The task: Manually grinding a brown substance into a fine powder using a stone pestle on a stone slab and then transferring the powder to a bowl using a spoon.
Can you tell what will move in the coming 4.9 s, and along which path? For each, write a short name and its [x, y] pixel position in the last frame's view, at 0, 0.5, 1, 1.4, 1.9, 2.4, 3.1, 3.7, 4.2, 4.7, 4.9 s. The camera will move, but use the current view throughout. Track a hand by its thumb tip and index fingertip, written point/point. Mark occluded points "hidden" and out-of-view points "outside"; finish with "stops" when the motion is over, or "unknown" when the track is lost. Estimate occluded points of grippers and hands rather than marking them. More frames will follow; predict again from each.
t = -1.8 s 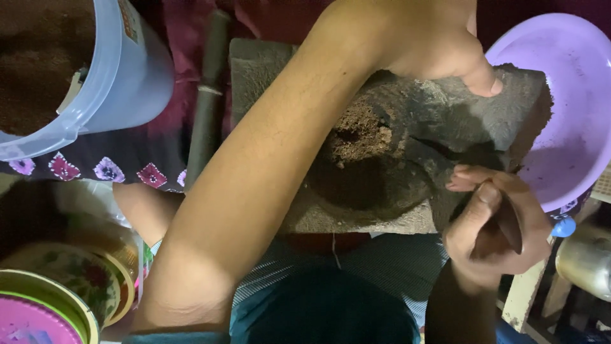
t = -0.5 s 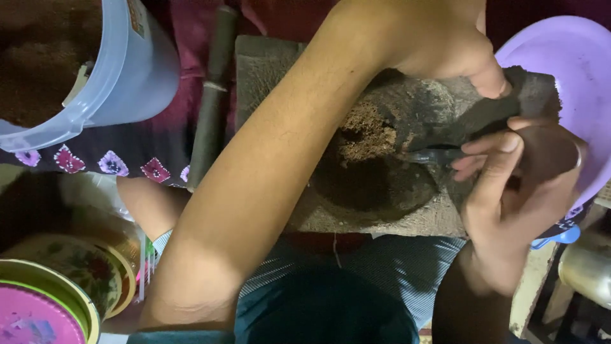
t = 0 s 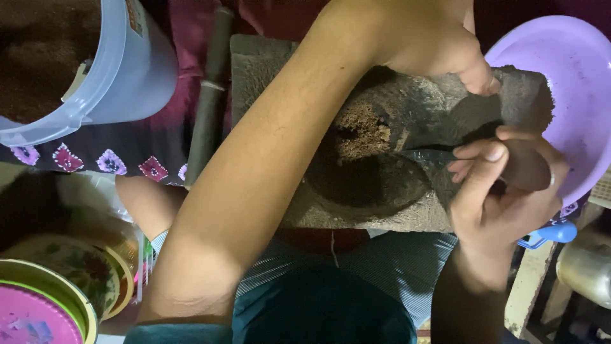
metal spoon: [468, 157] [461, 153] [467, 149] [455, 152] [452, 149] [453, 148] [458, 150] [460, 158] [444, 171] [447, 174] [443, 182]
left hand: [491, 94]/[443, 81] [487, 92]/[442, 86] [488, 94]/[436, 84] [487, 94]/[434, 82] [491, 94]/[432, 84] [489, 93]/[442, 89] [490, 92]/[443, 88] [488, 93]/[438, 83] [489, 92]/[459, 74] [488, 91]/[449, 72] [487, 93]/[453, 70]
right hand: [502, 143]/[504, 140] [480, 138]/[475, 144] [485, 134]/[464, 180] [473, 141]/[444, 150] [458, 136]/[446, 144] [462, 138]/[446, 148] [463, 138]/[446, 145] [476, 161]/[460, 150] [454, 159]/[443, 164] [466, 164]/[470, 152] [463, 176]/[453, 174]

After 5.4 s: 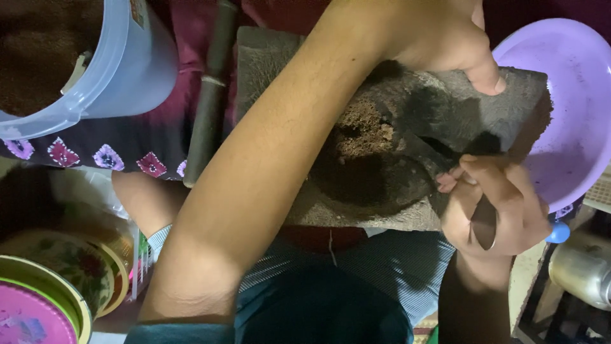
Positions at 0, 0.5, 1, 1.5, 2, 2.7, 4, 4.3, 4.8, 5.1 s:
metal spoon: [453, 182] [457, 184] [458, 184] [460, 183] [451, 183] [464, 178] [440, 180] [429, 184] [445, 183] [460, 185]
right hand: [469, 170]/[465, 163] [464, 220]/[480, 165] [485, 185]/[476, 167] [484, 168]/[482, 159] [474, 163]/[455, 179] [490, 161]/[477, 158] [450, 166]/[437, 173] [430, 183]/[417, 182] [467, 199]/[450, 173] [478, 171]/[480, 163]

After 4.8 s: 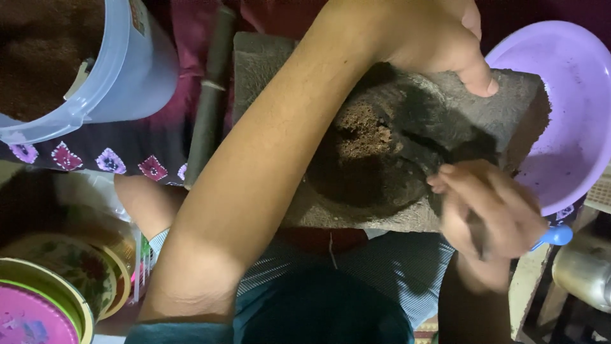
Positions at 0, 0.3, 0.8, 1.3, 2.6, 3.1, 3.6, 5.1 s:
metal spoon: [443, 183] [457, 185] [462, 195] [459, 193] [438, 197] [442, 157] [447, 159] [426, 152]
left hand: [488, 92]/[461, 75] [490, 95]/[463, 73] [492, 94]/[461, 71] [492, 94]/[458, 71] [489, 95]/[457, 72] [487, 94]/[455, 76] [492, 95]/[440, 66] [489, 89]/[463, 44]
right hand: [464, 200]/[448, 173] [475, 171]/[476, 163] [486, 172]/[480, 166] [477, 176]/[473, 170] [428, 184]/[438, 185] [446, 162]/[433, 156] [461, 175]/[446, 155] [442, 149]/[416, 139]

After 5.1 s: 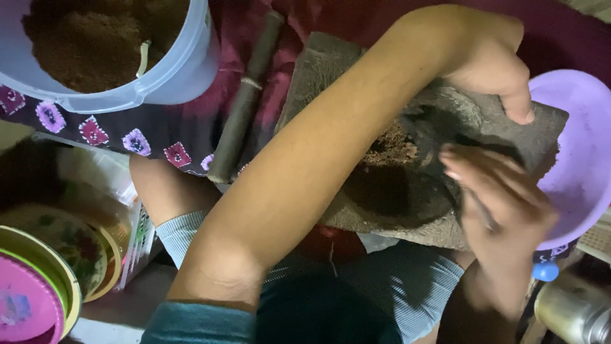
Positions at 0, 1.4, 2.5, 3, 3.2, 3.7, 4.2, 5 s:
metal spoon: [456, 172] [462, 154] [476, 169] [494, 157] [480, 167] [498, 154] [467, 160] [453, 154]
rectangular stone mortar slab: [409, 147] [410, 146] [414, 157] stops
left hand: [526, 122]/[499, 78] [527, 119]/[502, 76] [499, 114]/[438, 71] [410, 94]/[362, 58] [422, 51]/[358, 66] [418, 39]/[348, 61] stops
right hand: [471, 171]/[449, 158] [476, 158]/[461, 154] [486, 170]/[472, 167] [503, 160]/[492, 159] [484, 163]/[475, 164] [509, 158]/[496, 155] [466, 159]/[455, 155] [462, 155]/[455, 153]

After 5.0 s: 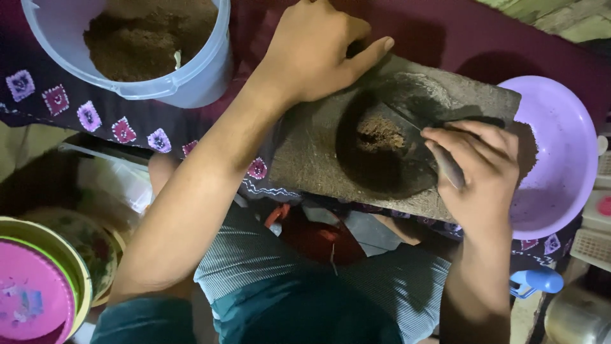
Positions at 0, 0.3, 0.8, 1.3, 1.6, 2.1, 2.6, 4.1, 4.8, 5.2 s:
metal spoon: [427, 136] [489, 149] [504, 241] [539, 246] [405, 205] [378, 195] [381, 196] [384, 172] [404, 172] [403, 171]
rectangular stone mortar slab: [391, 138] [399, 140] [404, 165] [401, 168] [403, 169] [406, 167] [405, 167] [409, 163] stops
left hand: [390, 41]/[338, 61] [394, 58]/[339, 62] [381, 108]/[351, 85] [376, 111]/[341, 96] [379, 113]/[347, 99] [382, 110]/[348, 94] [385, 109]/[351, 92] [390, 102]/[353, 90] [386, 107]/[354, 89] [387, 101]/[345, 82]
right hand: [434, 137]/[428, 135] [490, 150]/[493, 151] [509, 260]/[517, 244] [508, 260]/[499, 256] [423, 226]/[407, 204] [394, 212]/[387, 211] [405, 214]/[395, 213] [401, 185]/[396, 197] [433, 184]/[416, 179] [436, 179]/[435, 198]

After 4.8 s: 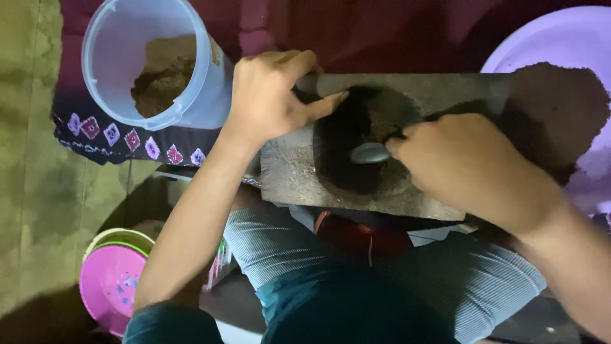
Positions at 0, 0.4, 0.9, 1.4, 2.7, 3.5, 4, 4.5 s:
metal spoon: [393, 151] [396, 151] [413, 157] [393, 126] [395, 130] [380, 114] [387, 145] [392, 150]
rectangular stone mortar slab: [378, 143] [374, 139] [369, 133] [363, 132] [359, 134] [359, 134] [363, 132] [364, 133]
left hand: [345, 91]/[306, 82] [344, 86]/[297, 79] [343, 82]/[302, 72] stops
right hand: [425, 159]/[408, 156] [432, 153]/[434, 174] [447, 156]/[428, 158] [428, 131]/[405, 127] [427, 125]/[395, 107] [413, 129]/[384, 115] [398, 172]/[415, 168] [406, 176]/[413, 167]

